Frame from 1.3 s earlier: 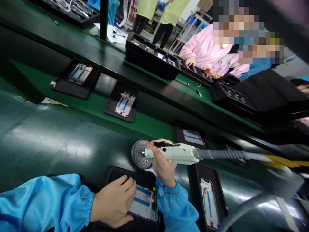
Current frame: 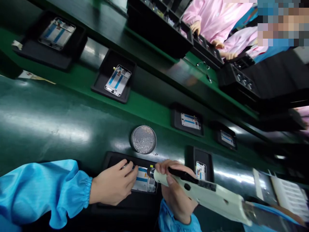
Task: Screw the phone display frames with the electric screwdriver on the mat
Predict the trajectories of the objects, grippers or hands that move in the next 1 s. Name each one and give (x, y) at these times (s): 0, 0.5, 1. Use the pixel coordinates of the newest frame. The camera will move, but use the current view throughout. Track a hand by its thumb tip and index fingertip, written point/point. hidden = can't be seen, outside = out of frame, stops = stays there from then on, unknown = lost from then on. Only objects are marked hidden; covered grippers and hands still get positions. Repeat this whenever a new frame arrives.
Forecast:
white electric screwdriver: (205, 195) (197, 190) (196, 190)
right hand: (169, 173)/(173, 167) (163, 172)/(168, 166) (162, 172)/(165, 167)

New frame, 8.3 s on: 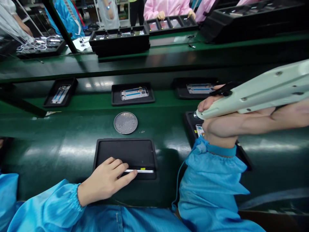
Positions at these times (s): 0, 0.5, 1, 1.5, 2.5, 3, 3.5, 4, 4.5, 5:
white electric screwdriver: hidden (260, 92) (261, 91) (248, 94) hidden hidden (208, 101) (143, 104) (137, 105) (136, 106)
black tray: (126, 159) (126, 159) (126, 159) (129, 166) (81, 94) stops
phone display frame with blue strips: (135, 171) (137, 172) (140, 176) (131, 157) (78, 91) stops
black tray: (133, 94) (133, 94) (133, 94) (133, 94) (122, 95) (113, 101) (122, 137) (130, 169) stops
phone display frame with blue strips: (134, 93) (134, 93) (134, 93) (134, 93) (120, 93) (111, 95) (117, 125) (123, 154) stops
left hand: (124, 175)/(136, 170) (125, 176)/(140, 171) (125, 180)/(145, 175) (118, 144)/(120, 143) (105, 103)/(104, 99) (104, 115)/(107, 115) unknown

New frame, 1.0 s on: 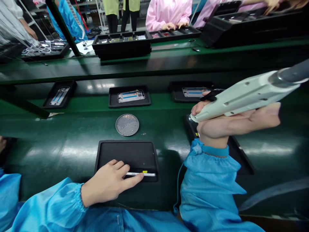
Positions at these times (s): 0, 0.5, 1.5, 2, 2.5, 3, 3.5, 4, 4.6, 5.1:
white electric screwdriver: (241, 97) (231, 99) hidden hidden (198, 105) (140, 107) (135, 108) (134, 108) (127, 129) (126, 130)
black tray: (127, 161) (127, 164) (83, 96) stops
phone display frame with blue strips: (137, 174) (130, 157) (80, 93) stops
black tray: (129, 97) (129, 97) (121, 97) (113, 103) (121, 137) (128, 168) stops
phone display frame with blue strips: (131, 96) (131, 96) (120, 95) (111, 97) (116, 126) (122, 154) stops
left hand: (123, 178)/(141, 173) (117, 144)/(119, 143) (106, 105)/(104, 101) (104, 116)/(107, 116) unknown

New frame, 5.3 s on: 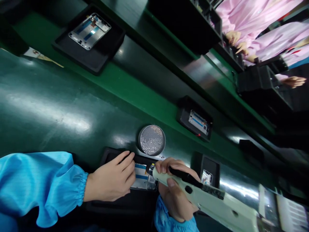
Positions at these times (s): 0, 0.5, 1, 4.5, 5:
white electric screwdriver: (208, 200) (205, 200) outside outside outside
black tray: (127, 180) (127, 180) (127, 180) (127, 180) (114, 168)
phone display frame with blue strips: (140, 177) (140, 177) (140, 177) (130, 167) (111, 164)
left hand: (133, 190)/(134, 170) (133, 190)/(134, 171) (133, 190)/(136, 170) (135, 177)/(141, 170) (99, 162)/(112, 158)
right hand: (169, 177)/(174, 167) (165, 175)/(170, 171) (226, 198)/(243, 191) outside outside

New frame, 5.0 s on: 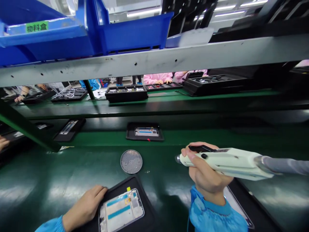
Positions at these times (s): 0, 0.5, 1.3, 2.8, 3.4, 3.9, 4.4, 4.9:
white electric screwdriver: (227, 163) (209, 151) (191, 140) (198, 150) (149, 147) (147, 147) (148, 164) (146, 172)
black tray: (121, 209) (106, 135) (102, 128) stops
phone display frame with blue strips: (121, 210) (104, 131) (101, 125) stops
black tray with red dot: (145, 132) (145, 132) (140, 132) (127, 221) (132, 205) stops
phone display frame with blue strips: (147, 131) (147, 131) (142, 132) (132, 224) (136, 197) stops
left hand: (100, 196)/(110, 191) (96, 136)/(96, 133) (125, 139)/(125, 138) outside/(122, 229) (133, 220)/(136, 195) (132, 218)/(136, 195) (132, 213)/(135, 192) (133, 212)/(134, 193)

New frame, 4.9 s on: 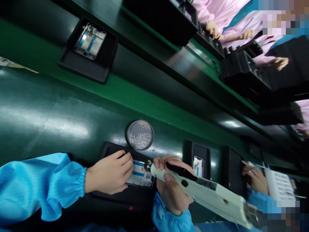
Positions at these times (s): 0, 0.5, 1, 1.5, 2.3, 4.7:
white electric screwdriver: (200, 191) (197, 190) (195, 191) (239, 196) outside hidden
phone display frame with blue strips: (139, 173) (139, 173) (139, 173) (139, 173) (150, 198) (150, 200)
left hand: (129, 185)/(132, 165) (130, 185)/(132, 167) (130, 185)/(132, 167) (129, 185)/(132, 165) (138, 207)/(149, 201) (142, 213)/(150, 201)
right hand: (167, 172)/(171, 163) (163, 170)/(166, 162) (159, 169)/(162, 166) (193, 170)/(202, 160) (306, 202)/outside unknown

